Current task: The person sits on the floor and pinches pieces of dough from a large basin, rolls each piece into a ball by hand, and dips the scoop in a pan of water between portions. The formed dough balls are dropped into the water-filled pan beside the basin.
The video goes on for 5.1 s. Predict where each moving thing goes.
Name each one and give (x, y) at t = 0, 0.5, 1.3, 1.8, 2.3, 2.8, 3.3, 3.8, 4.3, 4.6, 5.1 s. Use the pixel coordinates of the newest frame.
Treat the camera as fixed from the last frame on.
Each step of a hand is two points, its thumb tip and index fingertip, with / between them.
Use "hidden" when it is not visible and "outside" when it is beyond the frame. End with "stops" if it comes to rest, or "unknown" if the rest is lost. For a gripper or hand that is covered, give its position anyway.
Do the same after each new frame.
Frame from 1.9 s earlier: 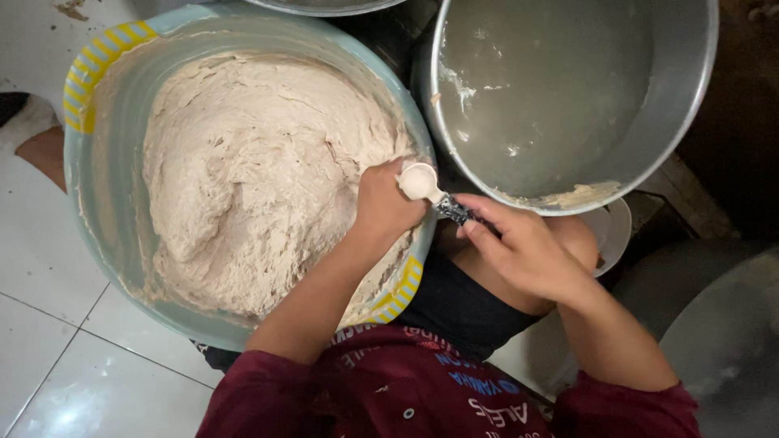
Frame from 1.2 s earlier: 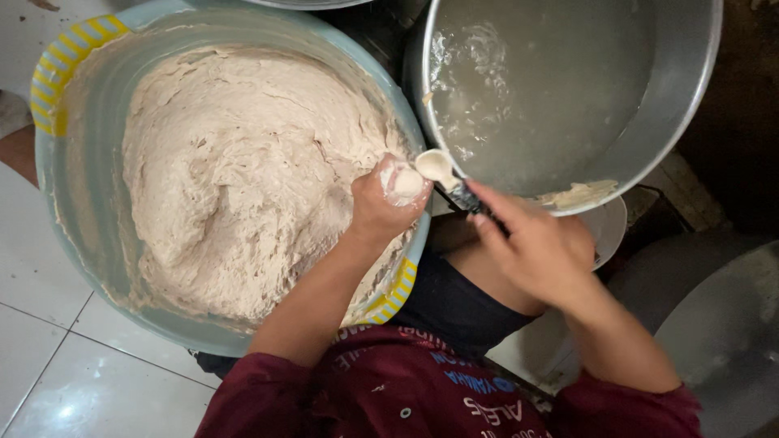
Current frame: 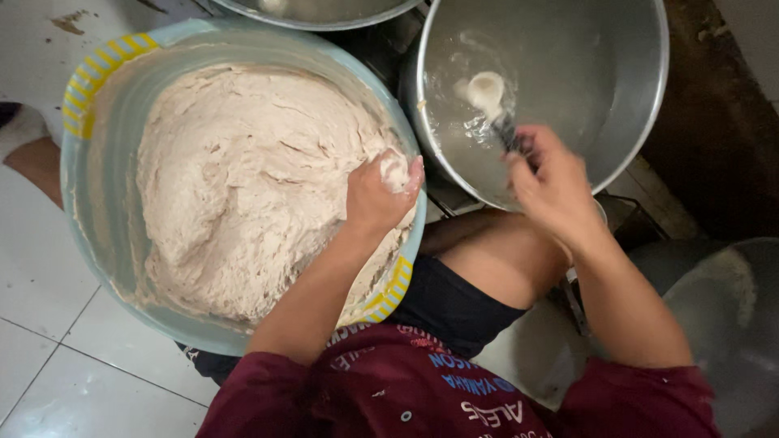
white scoop with black handle: (499, 117) (445, 179) (434, 188) (492, 130) (428, 192) (478, 110) (503, 92) (450, 166) (490, 133) (469, 163) (475, 156)
left hand: (420, 164)/(400, 162) (424, 178)/(409, 162) (423, 174)/(417, 160) (416, 161)/(396, 153) (417, 175)/(409, 163) (400, 237)/(360, 226) (415, 139)/(387, 126) (429, 161)/(413, 147) (429, 156)/(402, 146) (429, 153)/(409, 151) (429, 161)/(399, 144)
right hand: (509, 162)/(507, 137) (477, 205)/(458, 184) (456, 213)/(444, 179) (506, 155)/(506, 124) (453, 215)/(437, 185) (489, 140)/(487, 98) (512, 124)/(518, 85) (470, 197)/(463, 162) (508, 158)/(504, 124) (493, 187)/(485, 159) (497, 186)/(484, 154)

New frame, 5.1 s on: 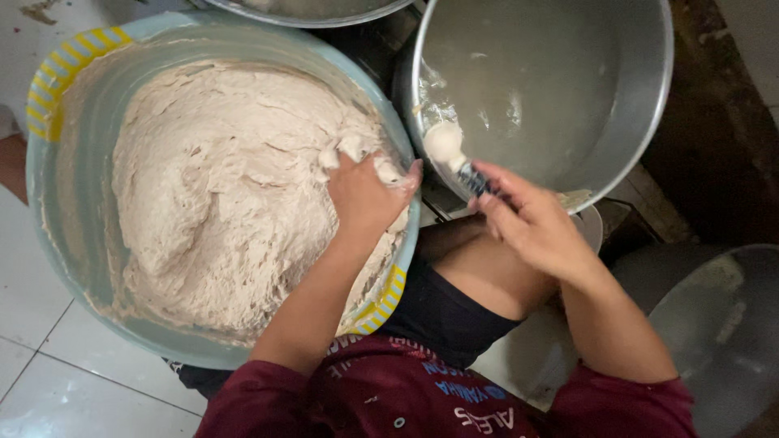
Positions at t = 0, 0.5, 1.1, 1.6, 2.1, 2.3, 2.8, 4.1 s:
white scoop with black handle: (464, 169) (460, 182) (477, 160) (441, 198) (465, 162) (478, 122) (472, 162) (437, 206)
left hand: (417, 171)/(386, 154) (419, 173)/(399, 175) (427, 177)/(392, 165) (423, 184)/(406, 171) (358, 137)/(323, 125) (382, 164)/(335, 149) (415, 170)/(394, 176) (424, 181)/(419, 167)
right hand: (486, 201)/(473, 167) (485, 212)/(475, 175) (494, 195)/(490, 154) (467, 230)/(460, 193) (481, 188)/(467, 162) (493, 157)/(493, 119) (486, 195)/(484, 173) (458, 233)/(446, 196)

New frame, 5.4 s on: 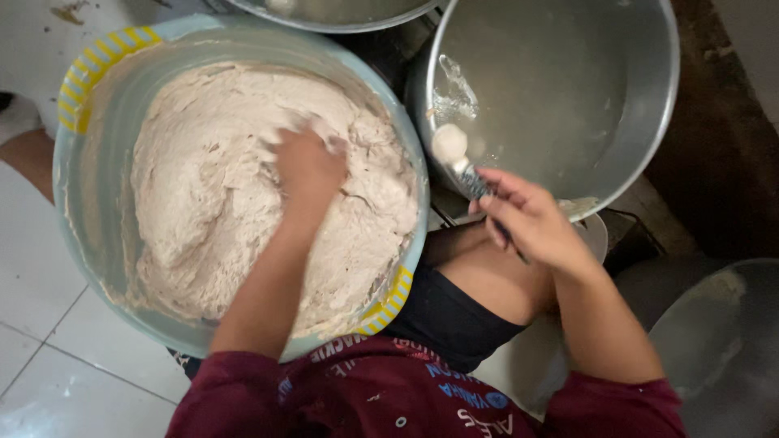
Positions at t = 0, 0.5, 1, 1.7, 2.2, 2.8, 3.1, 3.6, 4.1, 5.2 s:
white scoop with black handle: (466, 174) (496, 116) (459, 182) (498, 144) (443, 196) (509, 152) (451, 198) (485, 147) (514, 109) (504, 153)
left hand: (342, 131)/(319, 115) (403, 140)/(392, 150) (432, 174)/(411, 172) (424, 166)/(408, 165) (429, 181)/(424, 170) (424, 171)/(409, 168) (435, 192)/(418, 173) (406, 183)/(354, 151) (423, 164)/(409, 169) (425, 171)/(411, 165)
right hand: (488, 202)/(475, 172) (510, 148)/(516, 115) (479, 208)/(475, 178) (512, 169)/(510, 133) (463, 222)/(453, 184) (513, 179)/(513, 145) (468, 232)/(463, 193) (495, 179)/(488, 145) (519, 139)/(527, 109) (516, 186)/(512, 155)

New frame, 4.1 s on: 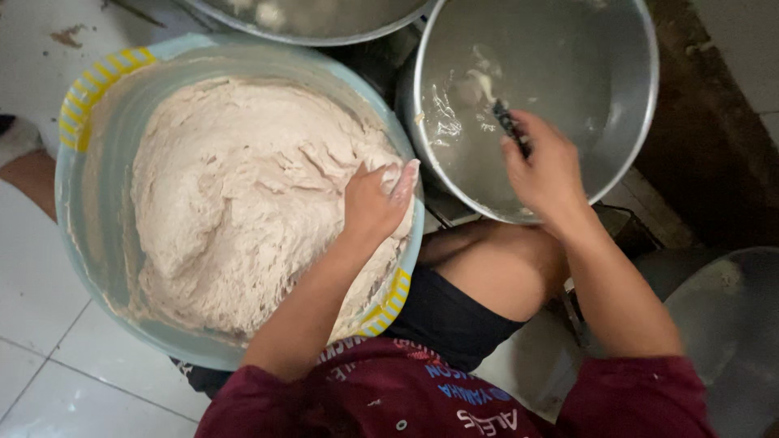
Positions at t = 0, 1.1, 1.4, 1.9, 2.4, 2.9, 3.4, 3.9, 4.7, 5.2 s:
white scoop with black handle: (499, 111) (492, 154) (444, 199) (482, 171) (446, 202) (481, 165) (446, 204) (455, 177) (485, 148) (440, 199)
left hand: (414, 168)/(401, 173) (416, 175)/(403, 169) (429, 190)/(419, 177) (425, 190)/(386, 172) (429, 195)/(412, 176) (428, 193)/(397, 182) (428, 196)/(409, 178) (369, 161)/(304, 136) (422, 173)/(404, 164) (426, 185)/(406, 157)
right hand: (506, 140)/(512, 111) (504, 185)/(500, 156) (463, 228)/(454, 190) (500, 199)/(496, 162) (466, 235)/(461, 196) (496, 199)/(493, 160) (469, 232)/(459, 199) (475, 193)/(456, 168) (494, 175)/(487, 158) (467, 218)/(451, 195)

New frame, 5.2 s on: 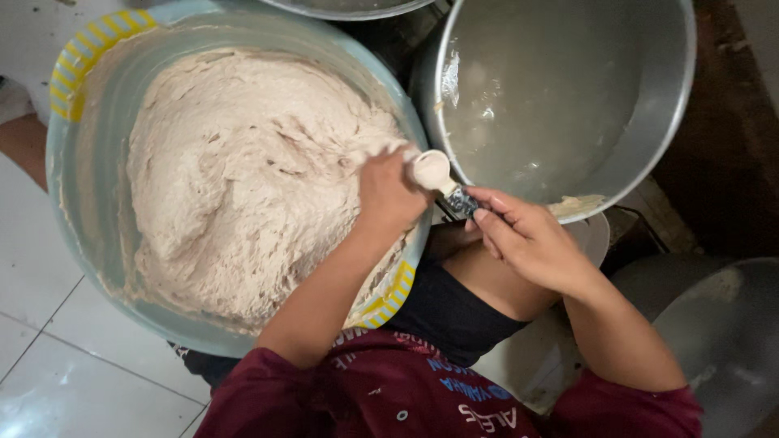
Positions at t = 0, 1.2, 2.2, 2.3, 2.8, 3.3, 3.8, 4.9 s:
white scoop with black handle: (453, 193) (498, 161) (491, 147) (496, 130) (487, 169) (462, 189) (495, 169) (477, 189)
left hand: (439, 177)/(419, 147) (439, 179)/(412, 163) (415, 185)/(401, 150) (419, 174)/(409, 153) (437, 165)/(419, 165) (428, 180)/(409, 154) (434, 167)/(416, 170) (437, 179)/(419, 175)
right hand: (480, 215)/(464, 190) (514, 194)/(512, 155) (505, 178)/(498, 144) (505, 162)/(508, 124) (504, 197)/(498, 178) (487, 215)/(471, 186) (509, 198)/(505, 164) (491, 219)/(491, 176)

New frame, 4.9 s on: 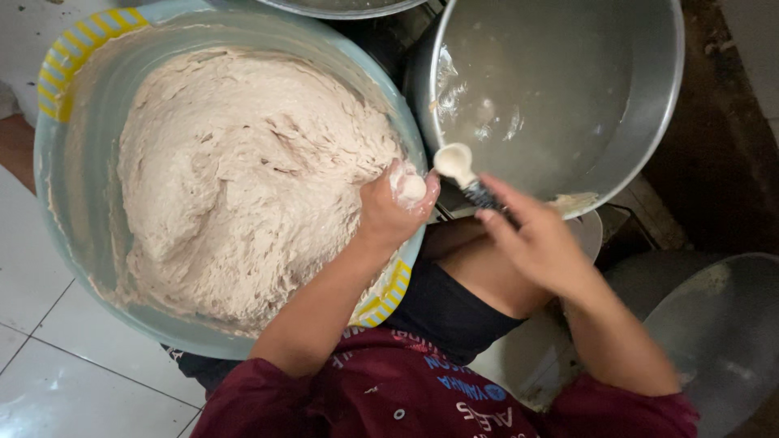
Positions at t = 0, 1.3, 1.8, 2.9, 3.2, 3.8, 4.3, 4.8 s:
white scoop with black handle: (472, 186) (539, 103) (448, 192) (453, 197) (503, 163) (452, 196) (488, 143) (527, 119)
left hand: (432, 177)/(414, 173) (424, 157)/(407, 159) (429, 176)/(421, 169) (435, 179)/(425, 161) (435, 181)/(410, 167) (439, 182)/(430, 171) (388, 130)/(335, 126) (429, 162)/(411, 156)
right hand: (486, 216)/(485, 173) (544, 143)/(556, 114) (469, 222)/(464, 188) (474, 225)/(461, 195) (518, 196)/(518, 159) (465, 227)/(462, 189) (502, 168)/(493, 142) (530, 161)/(532, 138)

